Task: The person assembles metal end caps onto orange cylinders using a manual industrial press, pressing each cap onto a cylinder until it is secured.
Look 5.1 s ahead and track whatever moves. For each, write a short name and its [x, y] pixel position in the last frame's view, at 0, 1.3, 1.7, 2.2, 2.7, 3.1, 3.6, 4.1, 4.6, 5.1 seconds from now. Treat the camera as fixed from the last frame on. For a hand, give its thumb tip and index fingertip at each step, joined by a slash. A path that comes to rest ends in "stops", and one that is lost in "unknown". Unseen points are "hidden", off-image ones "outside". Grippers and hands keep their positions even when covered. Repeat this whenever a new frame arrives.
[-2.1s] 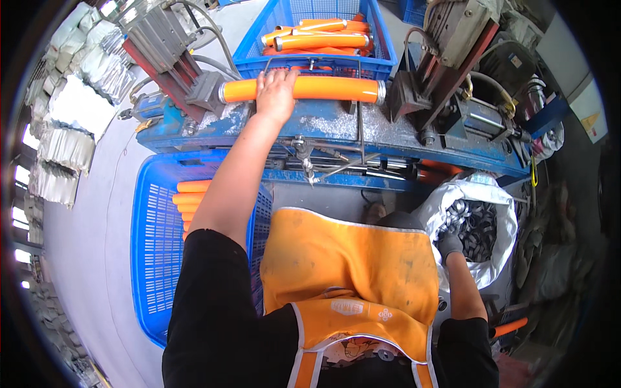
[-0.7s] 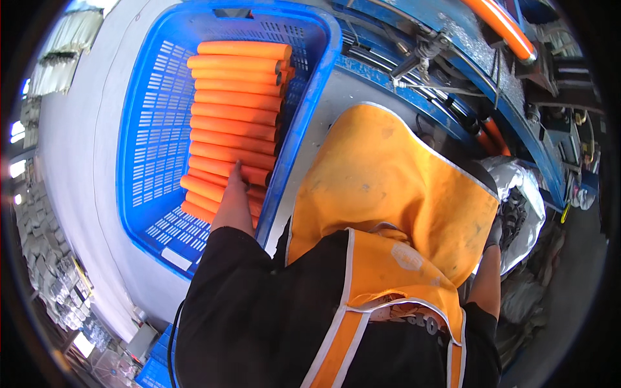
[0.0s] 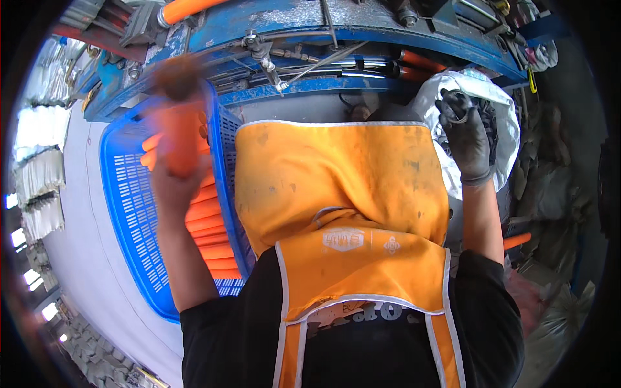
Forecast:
orange cylinder: [180, 126] [365, 165] [375, 129] [284, 31] [362, 161] [362, 171] [363, 176] [360, 157] [276, 18] outside
metal end cap: [454, 110] [441, 151] [403, 128] [313, 161] [227, 196] [227, 196] [230, 201] [222, 194] [120, 108] [151, 22]
metal end cap: hidden hidden hidden hidden [433, 135] [432, 147] [427, 154] [433, 134] [389, 18] outside
left hand: [201, 159]/[186, 137] [338, 199]/[345, 169] [274, 141]/[268, 79] [229, 119]/[202, 88] [313, 189]/[314, 150] [311, 195]/[310, 157] [315, 193]/[317, 163] [309, 180]/[303, 144] [216, 78]/[207, 35] [240, 1]/outside
right hand: [473, 112]/[457, 96] [433, 133]/[415, 126] [449, 120]/[446, 113] [462, 142]/[462, 141] [454, 141]/[441, 131] [445, 152]/[425, 128] [444, 151]/[423, 136] [449, 124]/[426, 111] [434, 153]/[440, 155] [436, 153]/[441, 154]

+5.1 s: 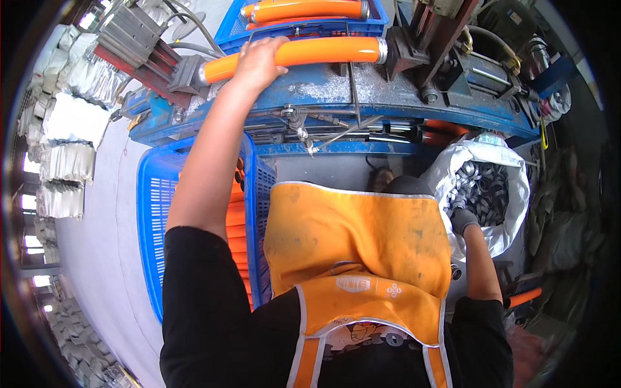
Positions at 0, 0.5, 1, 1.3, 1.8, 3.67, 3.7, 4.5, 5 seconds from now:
orange cylinder: [296, 52] [265, 65] stops
orange cylinder: hidden hidden [236, 285] [245, 283] [248, 289] [346, 247] [346, 248] [352, 247] [321, 165]
left hand: [282, 68]/[284, 38] [231, 122]/[208, 101] [228, 278]/[220, 289] [243, 285]/[239, 296] [242, 287]/[252, 283] [335, 258]/[338, 226] [335, 259]/[338, 228] [342, 255]/[345, 230] [311, 188]/[329, 164]
right hand: [451, 215]/[456, 216] [455, 214]/[458, 214] [463, 210]/[470, 210] [472, 211]/[476, 209] [478, 206]/[486, 192] [406, 261]/[411, 212] [407, 260]/[410, 213] [410, 230]/[403, 218] [448, 193]/[438, 181]

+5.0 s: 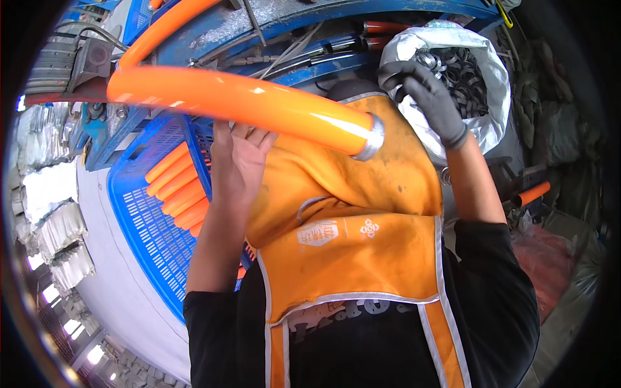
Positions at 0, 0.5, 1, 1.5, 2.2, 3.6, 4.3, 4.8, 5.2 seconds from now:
orange cylinder: [238, 100] [282, 64] [145, 72] [314, 169] [310, 168] [170, 21] stops
orange cylinder: hidden hidden hidden hidden hidden hidden [201, 194] [125, 187] [295, 168]
metal end cap: [372, 137] [374, 120] [297, 162] [206, 218] [203, 219] hidden [123, 69] stops
metal end cap: hidden hidden [444, 82] [420, 124] [408, 123] outside outside outside hidden
metal end cap: hidden hidden hidden hidden hidden hidden hidden [440, 67] [393, 110]
left hand: [221, 127]/[245, 96] [264, 61]/[296, 59] [199, 146]/[178, 100] [284, 199]/[282, 165] [296, 193]/[282, 156] [152, 149]/[128, 150] [204, 174]/[211, 175] [147, 180]/[139, 170] [283, 199]/[271, 157]
right hand: [405, 82]/[389, 73] [417, 110]/[427, 109] [467, 87]/[447, 72] [416, 135]/[397, 100] [411, 112]/[386, 101] [432, 101]/[437, 103] [440, 108]/[443, 109] [455, 67]/[438, 56] [402, 118]/[383, 80]

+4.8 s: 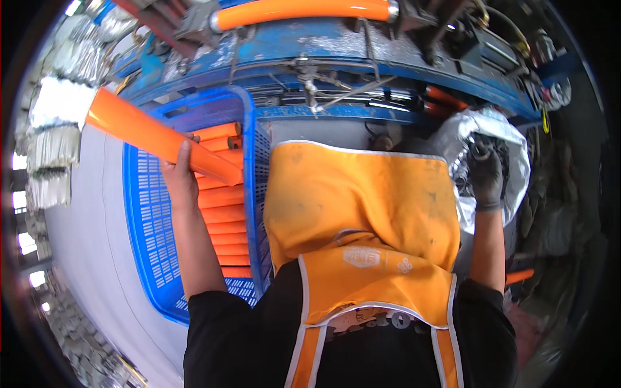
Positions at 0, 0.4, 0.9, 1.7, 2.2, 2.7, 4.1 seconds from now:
orange cylinder: [165, 142] [362, 197] [367, 207] [375, 208] [389, 174] [289, 118] [375, 204]
metal end cap: [481, 150] [464, 182] [457, 199] [466, 207] [493, 180] [365, 155] [273, 213]
left hand: [193, 146]/[187, 132] [337, 219]/[340, 179] [341, 221]/[344, 187] [337, 220]/[340, 186] [339, 226]/[354, 206] [263, 126]/[249, 79] [341, 214]/[349, 186]
right hand: [493, 154]/[483, 141] [462, 188]/[455, 153] [447, 192]/[436, 179] [451, 187]/[428, 178] [468, 175]/[459, 151] [458, 163]/[460, 155] [455, 189]/[443, 176]

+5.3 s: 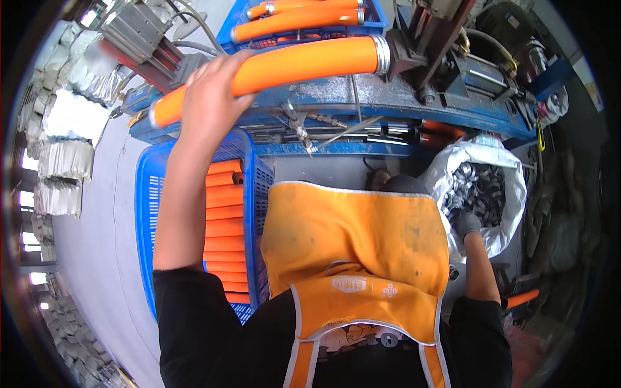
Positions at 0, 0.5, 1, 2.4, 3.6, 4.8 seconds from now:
orange cylinder: [272, 70] [284, 59] stops
orange cylinder: hidden hidden [218, 197] [329, 198] [333, 218] [335, 222]
metal end cap: [154, 115] [203, 78] hidden [214, 72] stops
metal end cap: [381, 54] [368, 54] stops
metal end cap: hidden hidden hidden [435, 197] [435, 208] [222, 231]
left hand: [251, 92]/[253, 55] [280, 76]/[278, 44] [211, 193]/[198, 193] [289, 228]/[283, 194] [336, 263]/[341, 240] [315, 246]/[317, 214]
right hand: [459, 216]/[461, 215] [458, 216]/[461, 216] [459, 210]/[464, 214] [430, 214]/[439, 177] [432, 214]/[426, 200] [421, 234]/[432, 194]

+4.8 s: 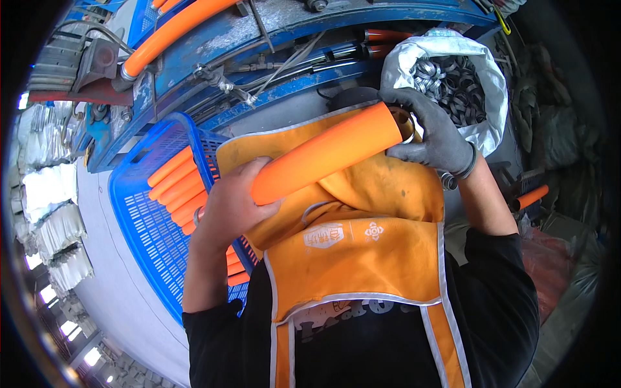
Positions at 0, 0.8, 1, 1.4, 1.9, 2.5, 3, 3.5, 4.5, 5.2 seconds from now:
orange cylinder: [306, 163] [313, 183] [310, 173] [252, 145] [165, 107] [161, 22] [179, 23] [175, 26] stops
orange cylinder: hidden hidden hidden hidden hidden hidden hidden [192, 183] [130, 173] [306, 177]
metal end cap: [199, 216] [215, 224] [212, 222] [159, 199] [114, 185] [95, 97] [123, 78] [128, 73] stops
metal end cap: [403, 124] [400, 144] [397, 128] [355, 103] [248, 36] outside outside outside outside hidden
metal end cap: hidden hidden hidden hidden hidden hidden hidden hidden [448, 83] [394, 136]
left hand: [275, 196]/[266, 162] [296, 200]/[291, 170] [294, 194]/[286, 164] [240, 170]/[226, 140] [179, 134]/[156, 106] [174, 39]/[168, 8] [194, 41]/[171, 15] [191, 173]/[188, 184] [159, 177]/[148, 170] [296, 199]/[287, 164]
right hand: [391, 147]/[389, 97] [400, 134]/[382, 127] [394, 118]/[375, 112] [418, 95]/[419, 90] [426, 118]/[424, 108] [427, 120]/[427, 110] [427, 121]/[428, 108] [419, 111]/[418, 103] [464, 85]/[452, 73] [387, 151]/[373, 115]

